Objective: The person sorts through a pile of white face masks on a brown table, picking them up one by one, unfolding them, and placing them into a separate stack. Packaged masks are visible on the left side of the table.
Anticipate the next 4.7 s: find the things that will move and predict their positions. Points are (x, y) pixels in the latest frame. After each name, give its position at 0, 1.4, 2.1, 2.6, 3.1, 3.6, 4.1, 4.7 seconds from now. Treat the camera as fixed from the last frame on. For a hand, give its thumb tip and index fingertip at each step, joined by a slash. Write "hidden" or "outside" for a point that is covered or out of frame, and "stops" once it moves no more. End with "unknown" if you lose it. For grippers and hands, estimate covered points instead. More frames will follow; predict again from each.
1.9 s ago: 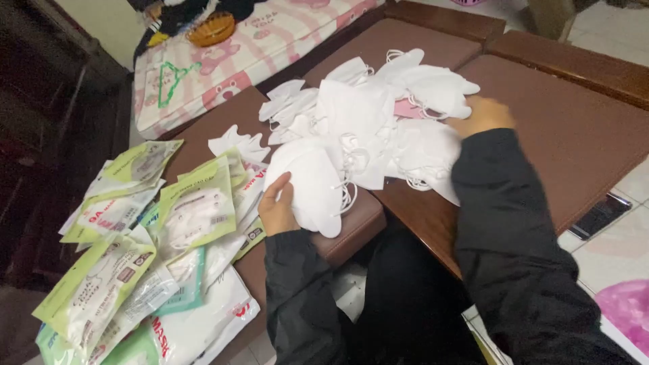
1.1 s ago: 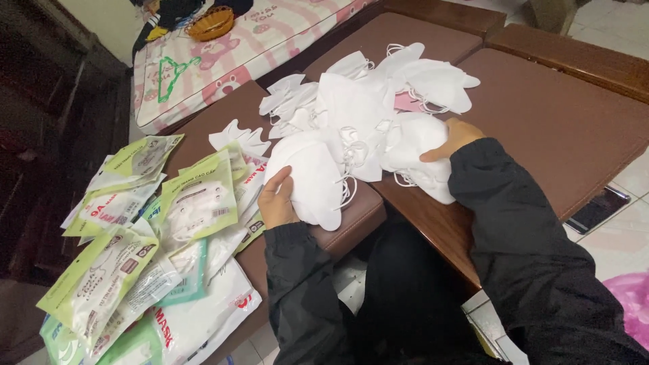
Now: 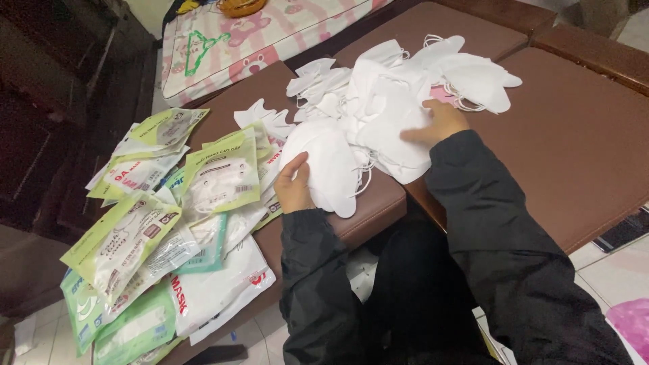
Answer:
stack of white face masks: (323, 166) (333, 183) (329, 173) (326, 171) (333, 180) (323, 174) (322, 175) (326, 183)
white face mask: hidden (356, 155) (329, 162) (324, 163) hidden hidden hidden hidden
white face mask: hidden hidden (388, 108) (399, 89) (331, 156) (319, 155) (319, 156) hidden
white face mask: hidden hidden hidden hidden hidden hidden (377, 118) (323, 158)
left hand: (303, 164)/(301, 155) (312, 157)/(309, 155) (307, 166)/(275, 144) (304, 166)/(304, 154) (314, 153)/(310, 153) (294, 166)/(291, 165) (296, 163)/(293, 163) (307, 159)/(306, 160)
right hand: (401, 134)/(425, 105) (369, 119)/(366, 114) (401, 110)/(407, 98) (424, 92)/(428, 88) (350, 144)/(348, 139) (399, 151)/(410, 131) (378, 115)/(368, 117) (324, 163)/(311, 160)

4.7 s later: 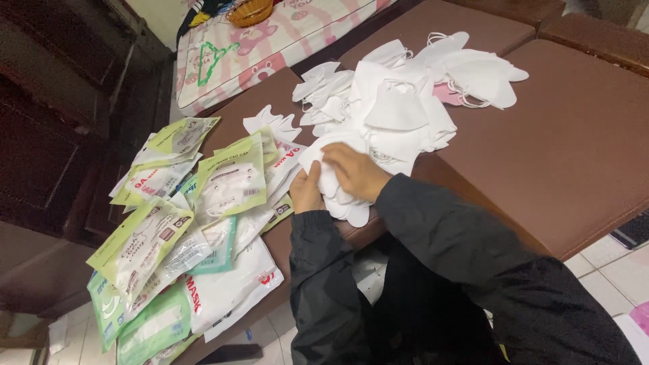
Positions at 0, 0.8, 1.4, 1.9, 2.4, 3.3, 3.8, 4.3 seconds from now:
stack of white face masks: (337, 182) (332, 173) (333, 176) (334, 174) (334, 175) (342, 182) (341, 179) (321, 170)
white face mask: (396, 107) (385, 101) (324, 160) (326, 158) (326, 157) hidden hidden hidden
white face mask: hidden hidden hidden (397, 124) (397, 123) (344, 157) (334, 161) (312, 156)
left hand: (317, 159)/(317, 160) (306, 159)/(304, 160) (314, 159)/(306, 160) (312, 157)/(305, 159) (312, 159)/(304, 161) (323, 157)/(316, 158) (321, 161)/(311, 164) (296, 160)/(290, 166)
right hand: (334, 162)/(321, 160) (400, 87)/(395, 85) (384, 116)/(376, 108) (415, 124)/(424, 114) (408, 129)/(422, 116) (360, 127)/(359, 124) (359, 123)/(357, 121) (397, 136)/(417, 114)

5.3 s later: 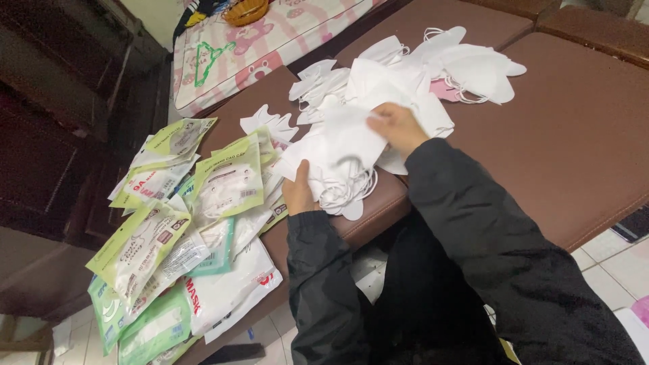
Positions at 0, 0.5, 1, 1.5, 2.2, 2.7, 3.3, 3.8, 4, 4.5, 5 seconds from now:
stack of white face masks: (331, 177) (330, 173) (324, 171) (326, 170) (326, 170) (326, 169) (324, 169) (318, 167) (301, 168) (293, 171) (302, 172)
white face mask: (340, 140) (321, 156) (316, 154) (318, 154) (318, 154) (318, 154) (316, 154) (308, 152) (294, 154) (286, 157) (294, 158)
white face mask: hidden hidden (385, 115) (383, 120) (379, 123) (379, 129) (393, 109) (400, 103) (408, 110) (408, 110) hidden
small bunch of white face masks: hidden hidden hidden hidden hidden hidden hidden hidden (347, 144) (342, 141) (383, 73)
left hand: (304, 160)/(298, 164) (310, 161)/(301, 163) (305, 163)/(297, 166) (306, 163)/(299, 166) (305, 163)/(296, 166) (305, 162)/(298, 164) (304, 165)/(298, 166) (302, 156)/(285, 173) (283, 162)/(272, 166) (276, 167)/(266, 168) (283, 170)/(272, 166)
right hand: (367, 120)/(369, 117) (352, 136)/(351, 132) (395, 121)/(413, 108) (399, 125)/(401, 121) (387, 135)/(401, 116) (382, 137)/(389, 130) (419, 96)/(422, 92) (393, 113)/(394, 90) (347, 176)/(338, 147) (358, 164)/(343, 149) (410, 105)/(395, 72)

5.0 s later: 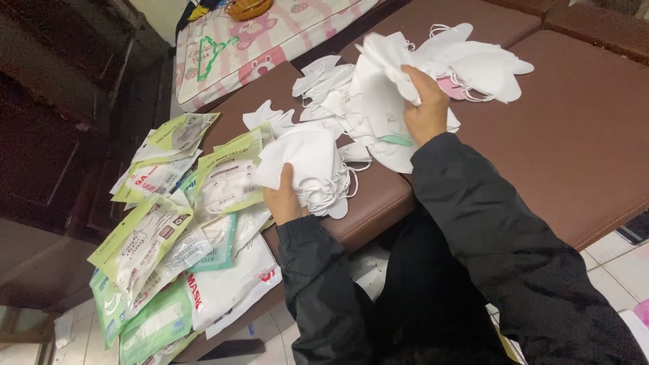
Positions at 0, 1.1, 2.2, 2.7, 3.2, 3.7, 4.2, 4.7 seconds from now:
stack of white face masks: (306, 168) (324, 166) (326, 169) (326, 171) (328, 170) (329, 170) (324, 164) (325, 164)
small bunch of white face masks: (389, 69) (395, 88) hidden hidden hidden hidden hidden hidden
white face mask: hidden hidden (402, 100) (338, 120) (328, 145) (325, 144) (316, 147) (317, 147)
left hand: (287, 165)/(276, 162) (305, 158)/(299, 162) (314, 156)/(289, 156) (314, 164)/(270, 157) (310, 159)/(284, 152) (321, 165)/(318, 153) (307, 168)/(302, 159) (310, 168)/(305, 159)
right hand: (417, 102)/(402, 68) (425, 97)/(411, 84) (412, 104)/(409, 98) (356, 125)/(350, 117) (345, 138)/(363, 111) (343, 140)/(352, 115) (404, 120)/(414, 100) (416, 111)/(414, 109)

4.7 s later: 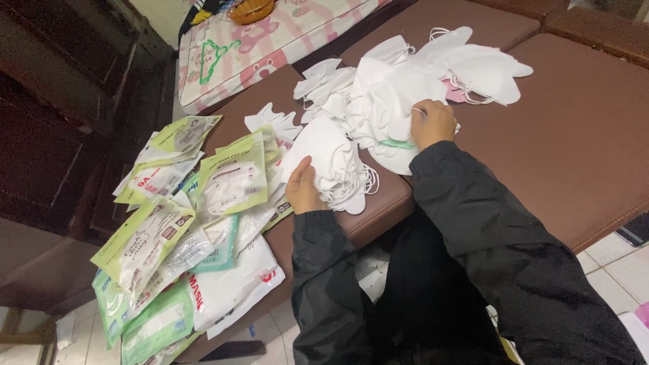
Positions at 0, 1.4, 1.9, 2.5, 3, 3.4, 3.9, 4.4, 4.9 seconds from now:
stack of white face masks: (327, 165) (340, 176) (334, 174) (336, 172) (337, 166) stops
white face mask: (404, 106) (343, 159) (331, 151) (334, 161) (336, 153) (332, 153) (332, 153) hidden hidden
white face mask: hidden hidden hidden hidden hidden (398, 99) (377, 117) (330, 157) (328, 159)
left hand: (311, 169)/(306, 160) (308, 149)/(321, 160) (310, 162)/(309, 161) (323, 153)/(318, 162) (324, 165)/(312, 151) (323, 161)/(321, 157) (323, 157)/(320, 157) (307, 145)/(314, 157) (313, 159)/(313, 163)
right hand: (416, 113)/(414, 110) (349, 126)/(343, 129) (344, 128)/(341, 117) (353, 140)/(354, 136) (390, 134)/(400, 106) (402, 114)/(398, 108) (380, 123)/(374, 121) (329, 167)/(319, 163) (387, 132)/(381, 112)

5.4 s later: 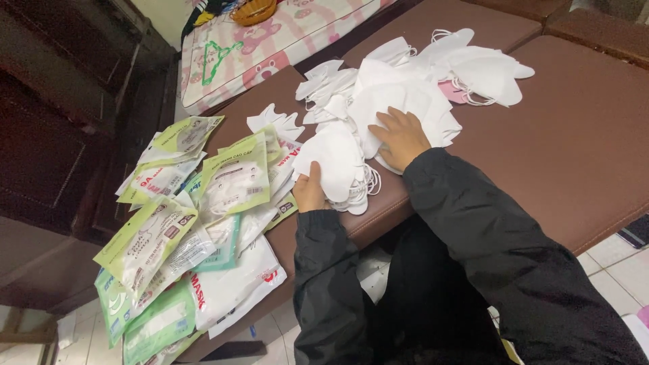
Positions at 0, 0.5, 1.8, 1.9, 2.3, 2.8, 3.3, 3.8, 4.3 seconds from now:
stack of white face masks: (334, 168) (332, 168) (295, 161) (296, 161) (296, 160) (336, 162) (336, 159) (332, 164) (329, 169)
white face mask: (375, 115) (374, 110) (293, 153) (294, 153) (294, 153) (335, 157) (334, 152) hidden hidden
bunch of white face masks: hidden hidden (340, 171) (339, 172) (340, 122) (394, 107) (384, 113) stops
white face mask: hidden hidden hidden hidden hidden hidden (388, 97) (334, 142) (324, 164)
left hand: (314, 161)/(315, 163) (313, 162)/(314, 165) (280, 159)/(282, 162) (283, 160)/(284, 160) (282, 161)/(283, 163) (325, 160)/(319, 162) (326, 158)/(293, 155) (319, 149)/(306, 146) (322, 160)/(270, 158)
right hand: (381, 148)/(370, 129) (387, 116)/(382, 112) (331, 197)/(333, 148) (327, 189)/(334, 145) (358, 140)/(361, 99) (396, 126)/(416, 89) (413, 97)/(417, 89) (360, 137)/(366, 132) (375, 124)/(376, 117)

